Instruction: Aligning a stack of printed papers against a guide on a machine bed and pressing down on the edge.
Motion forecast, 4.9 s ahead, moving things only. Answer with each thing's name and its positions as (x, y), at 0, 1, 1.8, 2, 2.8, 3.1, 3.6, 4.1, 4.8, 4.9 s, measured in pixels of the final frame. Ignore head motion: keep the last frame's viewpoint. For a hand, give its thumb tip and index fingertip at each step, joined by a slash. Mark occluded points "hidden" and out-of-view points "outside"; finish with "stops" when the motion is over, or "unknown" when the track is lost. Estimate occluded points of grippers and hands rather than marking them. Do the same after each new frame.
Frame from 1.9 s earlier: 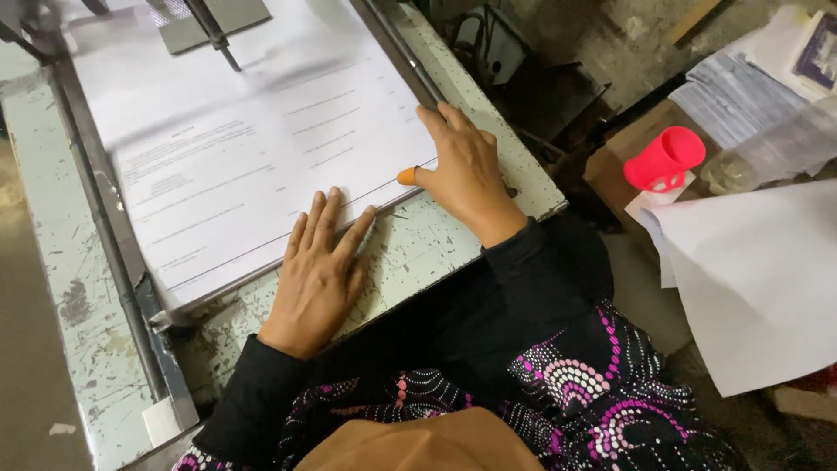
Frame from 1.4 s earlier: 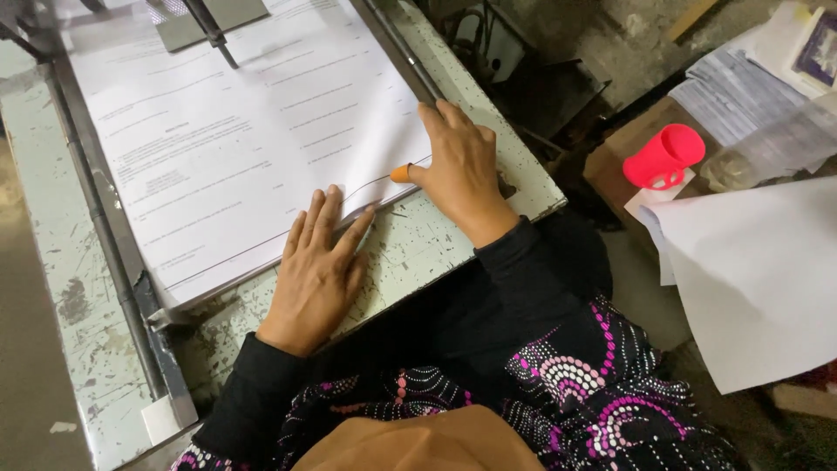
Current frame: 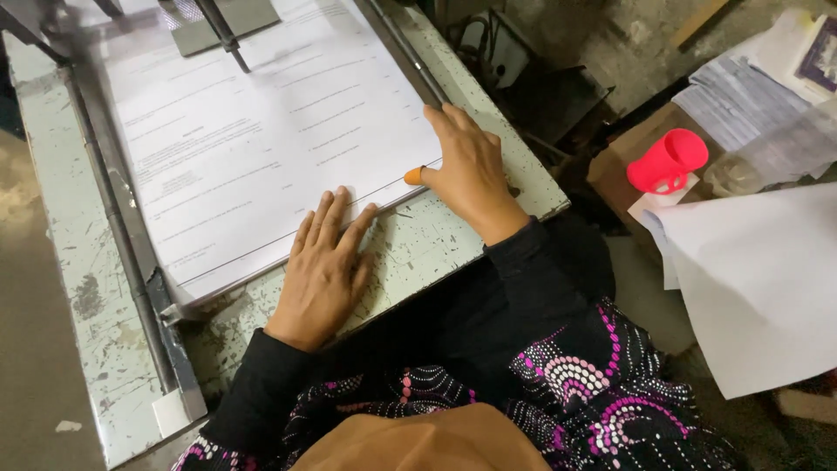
left hand: (369, 255)/(376, 206) (373, 259)/(374, 209) (372, 258)/(374, 209) (369, 258)/(372, 208) (369, 258)/(378, 207) (369, 258)/(373, 210) (369, 257)/(376, 209) (369, 258)/(376, 208) (353, 231)/(370, 211) (356, 215)/(363, 207)
right hand: (415, 173)/(428, 110) (407, 174)/(432, 112) (404, 177)/(430, 114) (409, 175)/(429, 113) (406, 177)/(430, 114) (406, 175)/(428, 114) (401, 176)/(428, 113) (407, 176)/(427, 114) (405, 189)/(386, 154) (392, 208)/(372, 185)

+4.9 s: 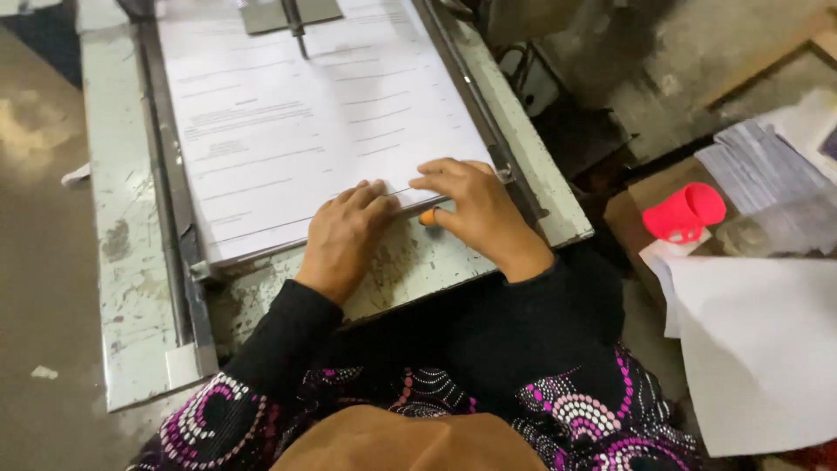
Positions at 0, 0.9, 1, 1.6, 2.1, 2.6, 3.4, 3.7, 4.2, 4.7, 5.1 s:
left hand: (390, 212)/(397, 205) (385, 233)/(388, 212) (385, 243)/(388, 210) (401, 259)/(405, 209) stops
right hand: (427, 210)/(411, 185) (444, 166)/(443, 133) (446, 182)/(468, 120) (440, 181)/(479, 124) (448, 182)/(474, 126) (444, 180)/(475, 127) (440, 181)/(465, 124) (441, 183)/(464, 122) (428, 182)/(469, 124) (435, 180)/(466, 126) (441, 180)/(465, 126)

